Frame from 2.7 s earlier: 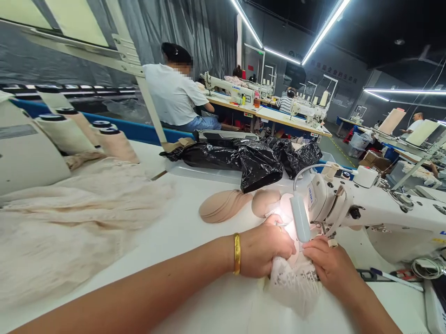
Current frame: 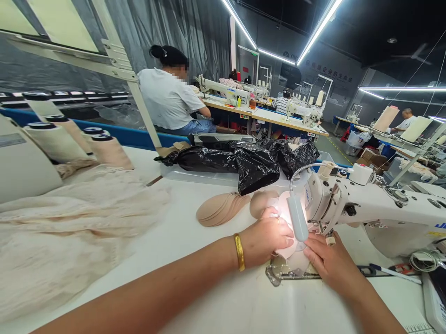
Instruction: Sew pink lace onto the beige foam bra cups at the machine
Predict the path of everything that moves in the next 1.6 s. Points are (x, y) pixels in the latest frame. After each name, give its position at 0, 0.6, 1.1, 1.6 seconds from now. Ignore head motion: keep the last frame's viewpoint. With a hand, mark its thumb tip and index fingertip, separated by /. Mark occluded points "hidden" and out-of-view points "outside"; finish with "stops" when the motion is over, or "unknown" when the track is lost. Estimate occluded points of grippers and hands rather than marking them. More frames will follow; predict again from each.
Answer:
left hand: (272, 248)/(285, 251) (276, 249)/(286, 252) (272, 254)/(279, 260) (284, 259)/(280, 260)
right hand: (308, 250)/(297, 242) (318, 240)/(314, 238) (318, 241)/(315, 238) (315, 249)/(309, 248)

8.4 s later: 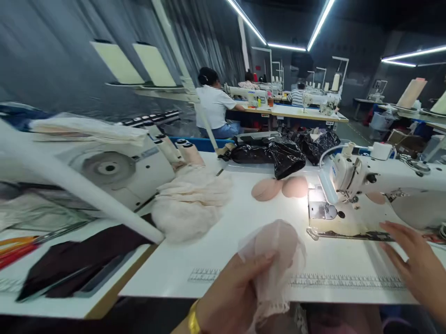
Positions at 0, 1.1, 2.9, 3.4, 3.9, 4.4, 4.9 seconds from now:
beige foam bra cup with pink lace: (275, 262) (282, 277) hidden hidden hidden hidden hidden
black thread snips: (376, 237) (309, 271) (360, 216) (360, 216) (360, 216) (343, 226) (306, 247)
pale pink lace piece: hidden hidden (198, 209) (281, 219) (273, 245) (266, 268) (274, 280)
left hand: (281, 254)/(284, 233) (294, 287)/(302, 265) (191, 199)/(204, 193) (257, 238)/(271, 233) unknown
right hand: (387, 245)/(381, 231) (308, 280)/(306, 271) unknown

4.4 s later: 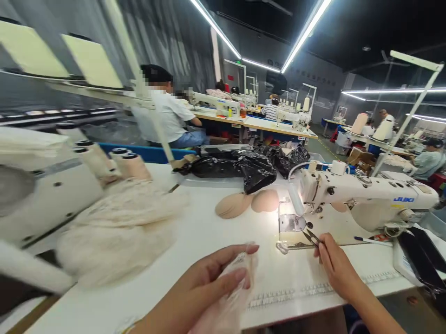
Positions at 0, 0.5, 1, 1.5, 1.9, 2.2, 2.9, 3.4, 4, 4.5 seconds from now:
black thread snips: (313, 238) (276, 264) (322, 250) (324, 254) (327, 259) (331, 254) (346, 236) stops
pale pink lace piece: (230, 297) (239, 308) (260, 264) (260, 264) (260, 264) (260, 264) (267, 277) (249, 307) (256, 278) (250, 288)
beige foam bra cup: (233, 205) (233, 205) (233, 205) (233, 205) (233, 205) (233, 205) (233, 205) (233, 205) (235, 206) (265, 248)
left hand: (252, 268)/(259, 249) (266, 284)/(275, 259) (200, 231)/(197, 207) unknown
right hand: (320, 244)/(313, 246) (279, 267)/(281, 270) (307, 275)/(316, 264) (308, 279)/(317, 268) (312, 287)/(321, 272) (314, 270)/(324, 267) (280, 264)/(275, 257) (271, 268)/(272, 259) (284, 239)/(287, 250) (293, 232)/(283, 244)

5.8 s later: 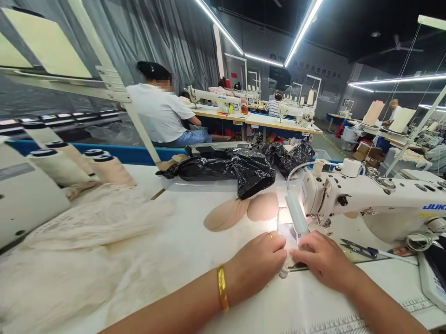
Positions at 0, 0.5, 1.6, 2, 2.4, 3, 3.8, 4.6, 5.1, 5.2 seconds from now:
pale pink lace piece: (289, 243) (289, 244) (257, 225) (257, 225) (267, 225) (268, 277) (261, 309) (294, 313) (298, 282) (299, 283)
beige foam bra cup: (287, 243) (289, 248) (287, 232) (287, 231) (286, 227) (276, 275) (278, 312) (309, 304) (296, 252) (295, 252)
left hand: (273, 258)/(272, 269) (283, 256)/(283, 265) (290, 244)/(289, 247) (292, 243)/(293, 242) (291, 236)/(291, 236) (268, 302)/(283, 294) (265, 280)/(274, 278) outside (285, 283)/(278, 291) (286, 281)/(278, 289)
right hand: (308, 253)/(293, 258) (311, 256)/(297, 265) (310, 246)/(298, 245) (310, 245)/(299, 244) (310, 244)/(301, 244) (289, 282)/(296, 253) (295, 311)/(306, 264) (303, 295)/(299, 275) (312, 249)/(298, 256) (311, 247)/(297, 252)

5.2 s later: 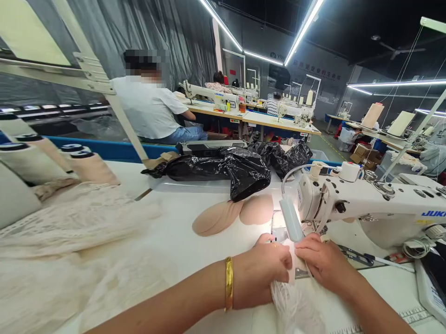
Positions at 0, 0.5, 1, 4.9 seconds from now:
pale pink lace piece: (293, 295) (295, 293) (296, 283) (294, 249)
beige foam bra cup: (290, 260) (295, 262) (298, 260) (294, 247)
left hand: (279, 291)/(270, 301) (283, 287)/(279, 296) (280, 272)/(278, 280) (278, 249)/(286, 257)
right hand: (306, 254)/(291, 259) (310, 252)/(294, 256) (312, 252)/(297, 254) (311, 250)/(299, 247)

